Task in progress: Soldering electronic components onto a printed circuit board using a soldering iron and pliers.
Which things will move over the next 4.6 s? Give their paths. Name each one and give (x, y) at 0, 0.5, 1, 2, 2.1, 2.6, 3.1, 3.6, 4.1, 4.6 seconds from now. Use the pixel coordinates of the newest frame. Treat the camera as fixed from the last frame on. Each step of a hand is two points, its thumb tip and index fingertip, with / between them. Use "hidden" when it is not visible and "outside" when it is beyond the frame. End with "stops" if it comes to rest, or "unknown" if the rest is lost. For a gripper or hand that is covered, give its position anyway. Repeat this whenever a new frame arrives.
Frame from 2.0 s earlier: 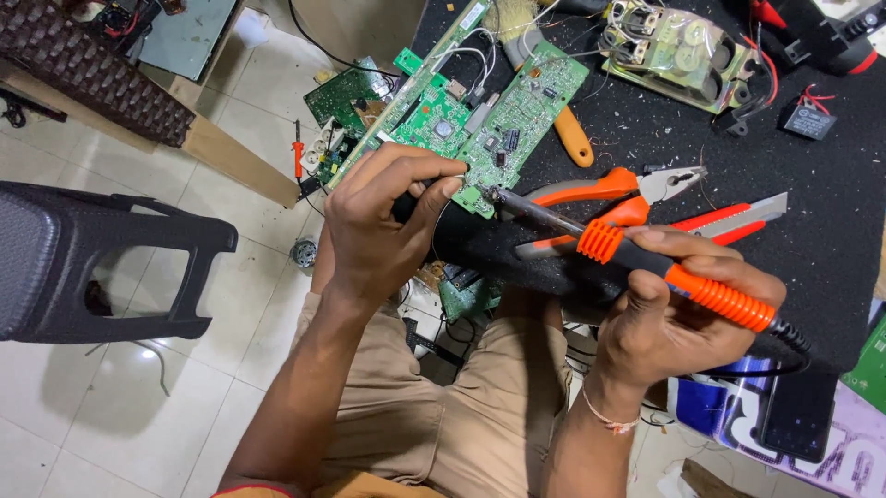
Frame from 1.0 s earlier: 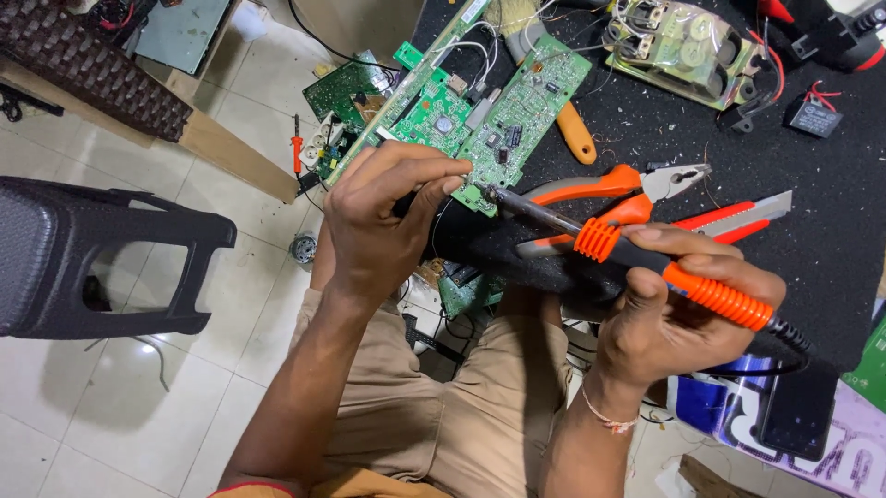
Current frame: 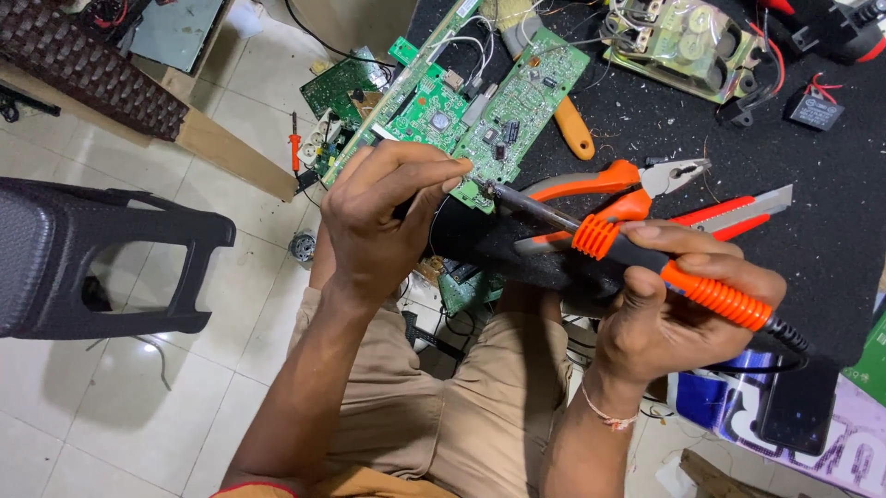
right hand: (643, 267)/(701, 270) (648, 272)/(700, 273) (645, 273)/(703, 272) (637, 271)/(697, 270) (637, 272)/(693, 268) (643, 269)/(698, 270) (641, 269)/(698, 270) (633, 279)/(694, 279) (627, 288)/(690, 291) (628, 298)/(687, 294)

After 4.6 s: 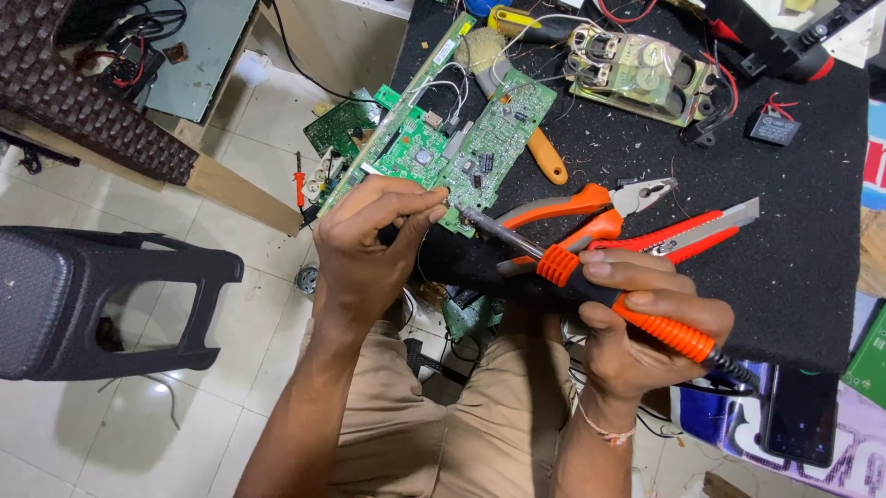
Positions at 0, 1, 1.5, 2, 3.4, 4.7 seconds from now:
orange and black soldering iron: (573, 274) (580, 272) (577, 271) (574, 272) (614, 271) (686, 242)
left hand: (441, 206)/(445, 198) (441, 206)/(442, 200) (442, 205)/(443, 199) (442, 203)/(443, 195) (443, 208)/(434, 197) (495, 50)/(494, 52)
right hand: (593, 309)/(649, 303) (601, 301)/(658, 298) (598, 300)/(654, 296) (593, 303)/(647, 299) (636, 300)/(689, 295) (713, 270)/(766, 276)

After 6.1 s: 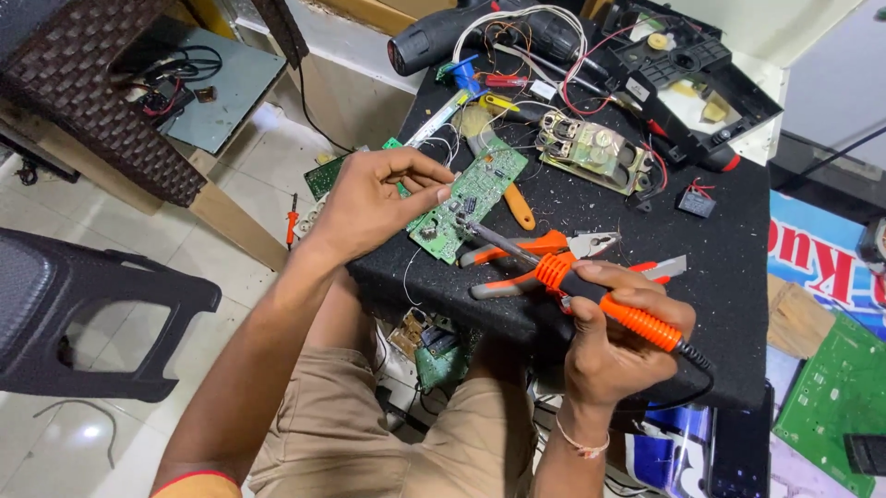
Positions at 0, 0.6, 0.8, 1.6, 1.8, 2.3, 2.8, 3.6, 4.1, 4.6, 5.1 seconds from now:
orange and black soldering iron: (568, 279) (551, 278) stops
right hand: (583, 293)/(625, 297) (551, 287)/(595, 293) (545, 287)/(591, 290) (540, 282)/(587, 285) stops

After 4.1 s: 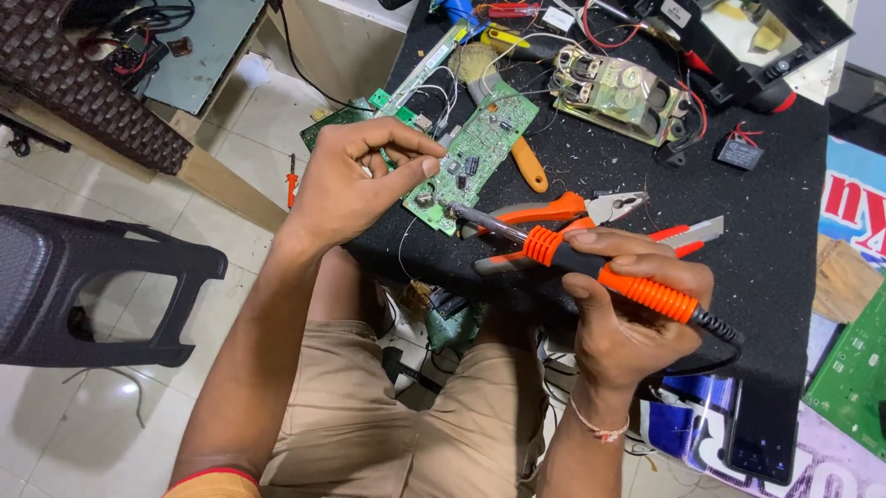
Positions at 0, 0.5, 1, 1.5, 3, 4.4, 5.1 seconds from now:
left hand: (435, 162)/(444, 141) (433, 162)/(443, 143) (434, 165)/(445, 146) (442, 167)/(444, 163) (437, 169)/(444, 168) stops
right hand: (550, 260)/(607, 267) (550, 262)/(611, 267) (548, 261)/(611, 268) (573, 272)/(631, 267) stops

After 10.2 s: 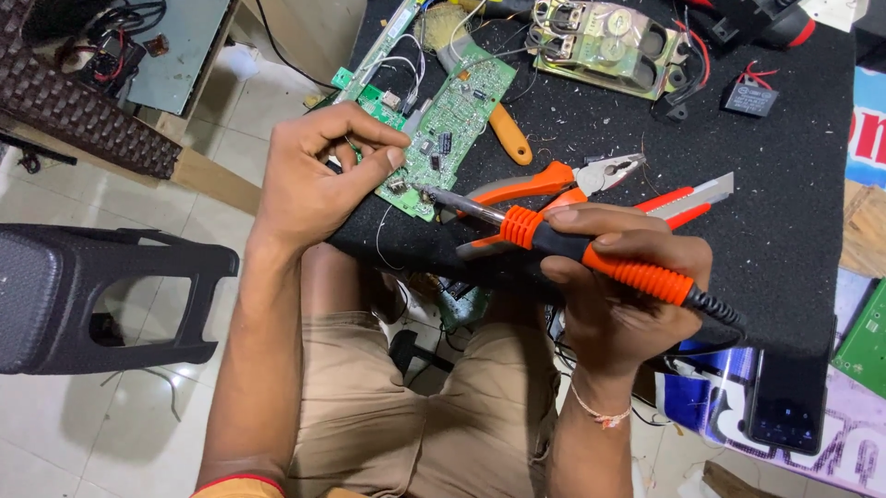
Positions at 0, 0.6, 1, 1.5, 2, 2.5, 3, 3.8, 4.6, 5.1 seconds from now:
orange and black soldering iron: (537, 234) (536, 235) (551, 233) (628, 235) (723, 210) (705, 214) (702, 214) (692, 208) (569, 236) (577, 237)
left hand: (397, 148)/(403, 146) (396, 149)/(402, 147) (395, 146)/(400, 144) (353, 109)/(351, 96) (390, 193)/(387, 183) (375, 184)/(381, 182) (347, 177)/(369, 182) (366, 183)/(364, 175) (366, 177)/(365, 171) (383, 185)/(374, 182)
right hand: (551, 257)/(614, 249) (550, 256)/(614, 248) (556, 260)/(630, 254) (656, 280)/(713, 275) (765, 250)/(804, 252) (739, 250)/(787, 260) (736, 253)/(783, 256) (716, 247)/(768, 248) (594, 264)/(661, 237) (600, 256)/(668, 240)

